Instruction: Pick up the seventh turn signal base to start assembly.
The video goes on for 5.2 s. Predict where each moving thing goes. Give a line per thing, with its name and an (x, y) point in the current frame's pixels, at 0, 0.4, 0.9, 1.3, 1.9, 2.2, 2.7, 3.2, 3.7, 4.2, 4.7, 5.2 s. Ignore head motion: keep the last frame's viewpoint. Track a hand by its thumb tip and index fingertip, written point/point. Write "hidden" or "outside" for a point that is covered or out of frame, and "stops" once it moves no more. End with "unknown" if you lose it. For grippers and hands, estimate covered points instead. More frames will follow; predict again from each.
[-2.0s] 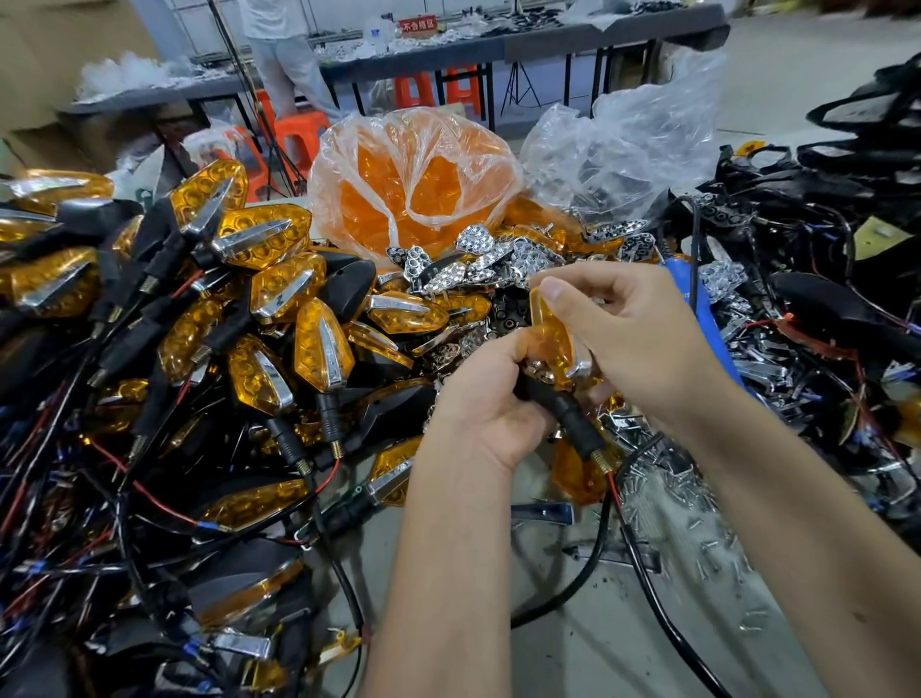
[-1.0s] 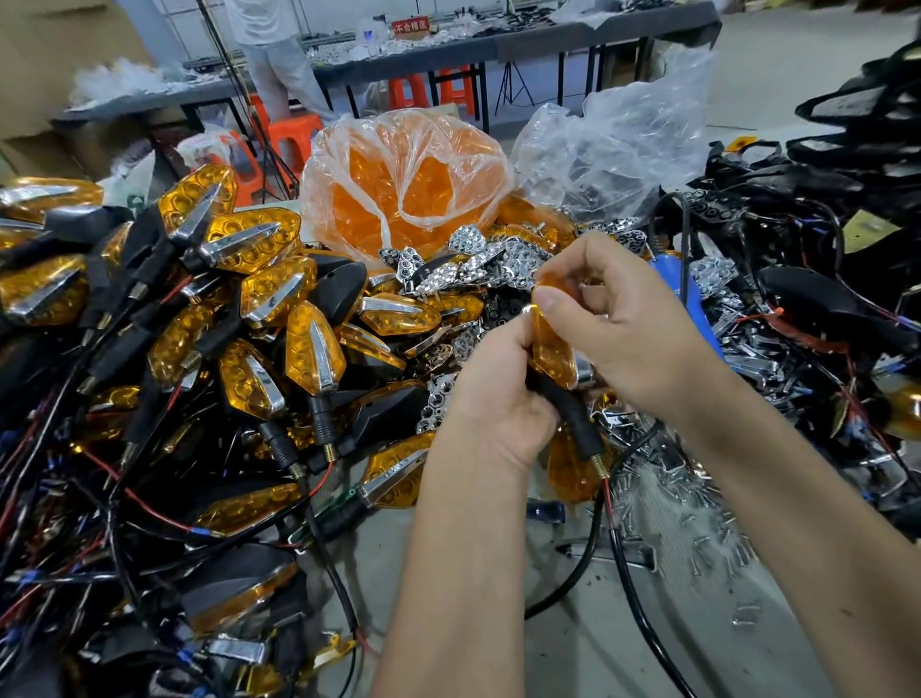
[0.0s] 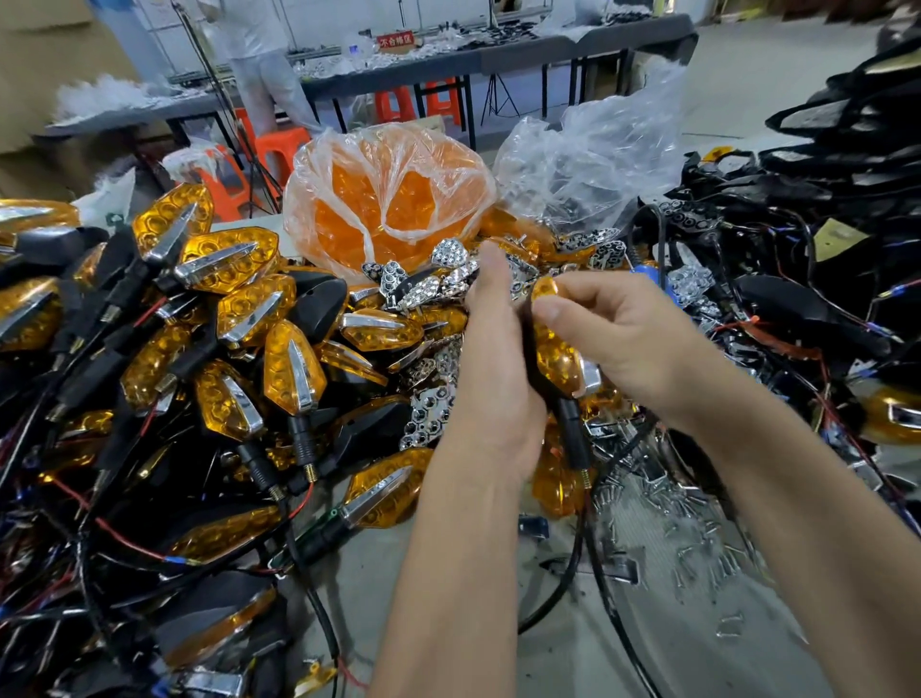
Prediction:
assembled amber turn signal with cable: (558, 350) (583, 282) (569, 288) (561, 281) (537, 305) (527, 278) (537, 295) (518, 328) (540, 317) (531, 337) (472, 367) (459, 382)
left hand: (502, 244)/(575, 262) (585, 282)/(573, 304) (560, 298)/(554, 283) (555, 297)/(548, 271) (566, 307)/(528, 233) (531, 294)/(519, 262) (500, 297)/(507, 268) (489, 281)/(502, 277) (503, 289)/(513, 289) (495, 303)/(502, 331) (376, 295)/(434, 341) (374, 316)/(406, 357)
right hand: (536, 300)/(541, 337) (600, 252)/(567, 253) (583, 286)/(567, 257) (578, 285)/(565, 245) (546, 301)/(545, 260) (541, 305)/(529, 252) (516, 310)/(526, 257) (519, 286)/(501, 292) (546, 264)/(544, 325) (530, 309)/(525, 313) (487, 379)/(456, 336) (466, 427)/(472, 386)

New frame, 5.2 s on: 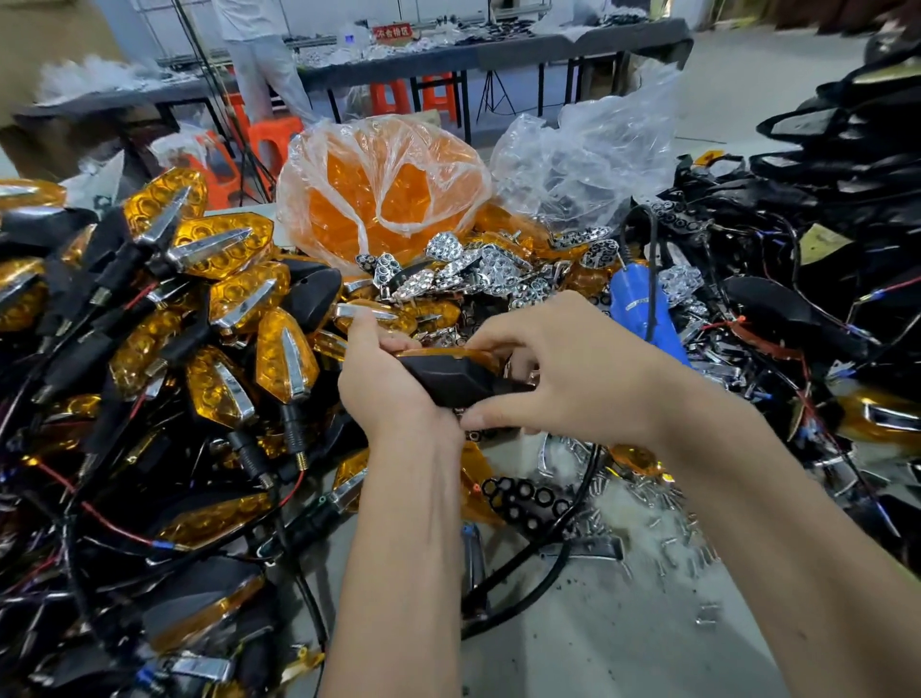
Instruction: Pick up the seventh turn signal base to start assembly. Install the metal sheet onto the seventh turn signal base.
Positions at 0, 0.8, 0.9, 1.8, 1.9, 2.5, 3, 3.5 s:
assembled amber turn signal with cable: (452, 374) (434, 351) (442, 351) (459, 361) (464, 364) (494, 366) (517, 368) (515, 367)
small silver screw: hidden hidden hidden hidden (550, 410) (542, 304) (513, 322) (519, 322)
left hand: (369, 307)/(400, 348) (450, 300)/(459, 314) (460, 301)/(460, 319) (485, 314)/(475, 328) (486, 313)/(482, 332) (481, 293)/(520, 339) (494, 297)/(543, 343) (494, 292)/(539, 348)
right hand: (458, 418)/(465, 378) (563, 412)/(562, 425) (573, 428)/(571, 432) (561, 457)/(571, 451) (550, 411)/(562, 414) (551, 300)/(547, 296) (518, 326)/(522, 329) (518, 322)/(521, 331)

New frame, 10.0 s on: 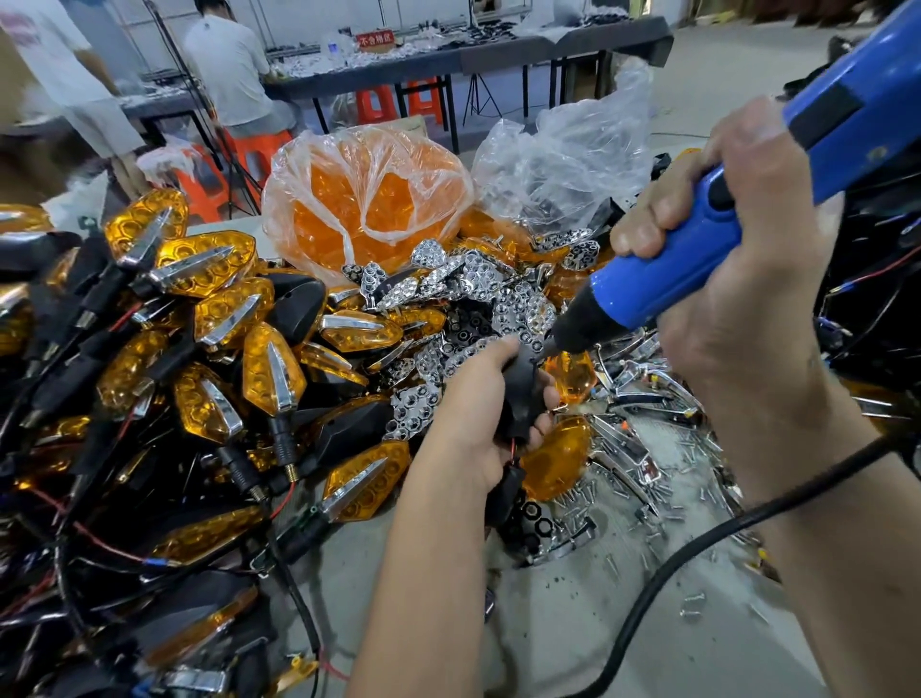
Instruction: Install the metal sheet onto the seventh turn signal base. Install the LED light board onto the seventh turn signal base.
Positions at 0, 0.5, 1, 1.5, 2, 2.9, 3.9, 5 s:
assembled amber turn signal with cable: (520, 396) (462, 361) (476, 319) (503, 325) (545, 302) (38, 203) (28, 293) (28, 293)
blue electric screwdriver: (727, 223) (659, 327) (613, 344) stops
left hand: (514, 341)/(547, 386) (444, 300)/(487, 342) (510, 317)/(500, 294) (547, 354)/(496, 293) (547, 358)/(522, 357) outside (320, 314)/(319, 312) (466, 332)/(465, 352)
right hand: (713, 103)/(706, 157) (602, 316)/(616, 296) (603, 290)/(635, 285) (485, 331)/(501, 330) (541, 283)/(553, 320) (0, 216)/outside (433, 330)/(422, 328) (534, 445)/(528, 443)

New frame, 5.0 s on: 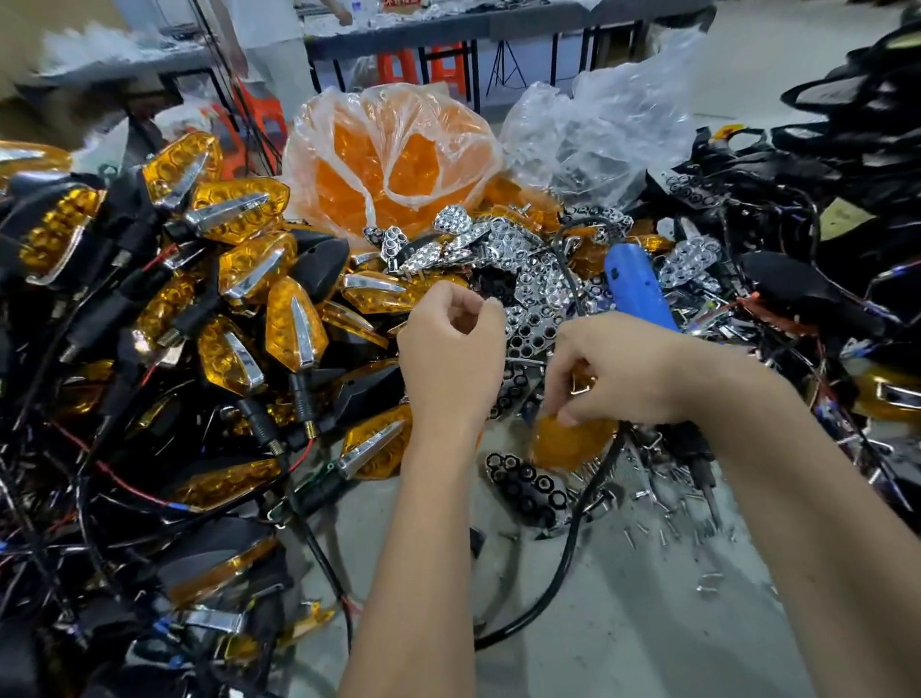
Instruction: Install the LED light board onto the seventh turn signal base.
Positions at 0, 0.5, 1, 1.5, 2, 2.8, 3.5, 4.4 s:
orange lens: (571, 436) (565, 322) (497, 296) (490, 302) (508, 312) (500, 309) (498, 314) (477, 304)
chrome trim strip: hidden hidden hidden (530, 363) (585, 272) (514, 285) (507, 292) (497, 307)
left hand: (492, 298)/(490, 318) (559, 342)/(573, 310) (505, 304)/(483, 281) (503, 313)/(477, 311) (498, 307)/(497, 306) (486, 293)/(510, 283) (483, 300)/(508, 318) (486, 289)/(493, 298)
right hand: (553, 417)/(548, 414) (594, 300)/(581, 305) (564, 421)/(591, 416) (546, 371)/(562, 378) (587, 261)/(584, 258) (538, 291)/(531, 278) (518, 301)/(520, 302) (490, 319)/(507, 308)

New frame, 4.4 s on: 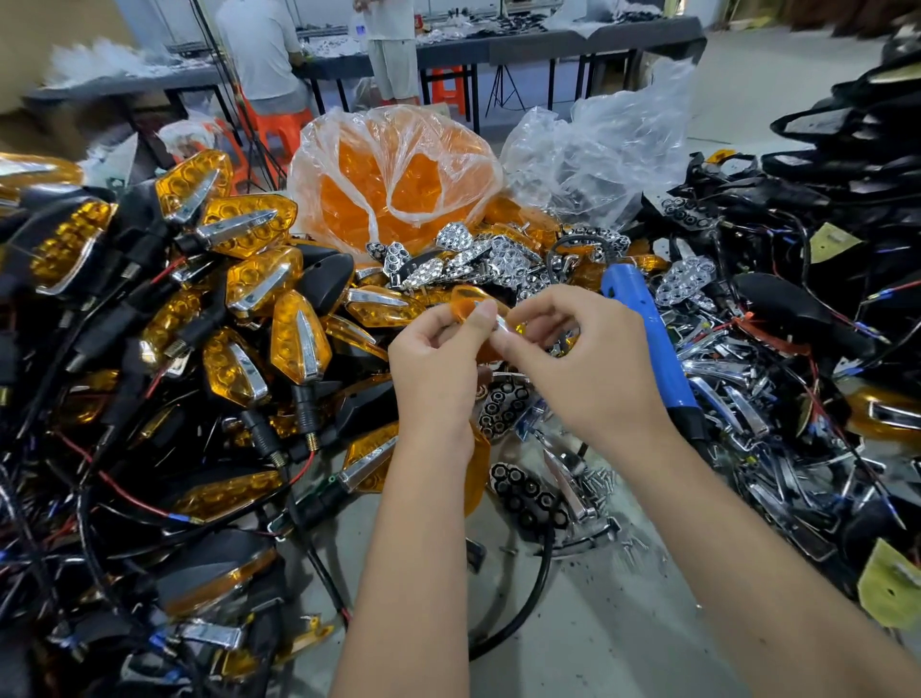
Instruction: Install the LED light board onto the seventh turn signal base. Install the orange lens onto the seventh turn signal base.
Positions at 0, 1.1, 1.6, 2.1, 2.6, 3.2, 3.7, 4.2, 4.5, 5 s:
orange lens: (481, 319) (512, 326) (506, 319) (601, 329) (646, 428) (647, 475) stops
black turn signal base with LED board and cable: hidden hidden hidden hidden hidden hidden (827, 306) (703, 284) (616, 249) (522, 349)
left hand: (489, 304)/(495, 313) (529, 332)/(516, 313) (522, 327)/(513, 312) (537, 357)/(532, 364) (522, 365)/(526, 368) (592, 345)/(598, 354) (795, 307)/(817, 320) (745, 287)/(730, 300) (633, 223)/(640, 233) (517, 300)/(574, 343)
right hand: (493, 334)/(509, 324) (511, 366)/(528, 355) (500, 366)/(522, 351) (577, 356)/(600, 336) (593, 417)/(630, 414) (677, 329)/(687, 335) (791, 337)/(834, 324) (758, 328)/(783, 314) (741, 311)/(752, 300) (580, 277)/(567, 290)

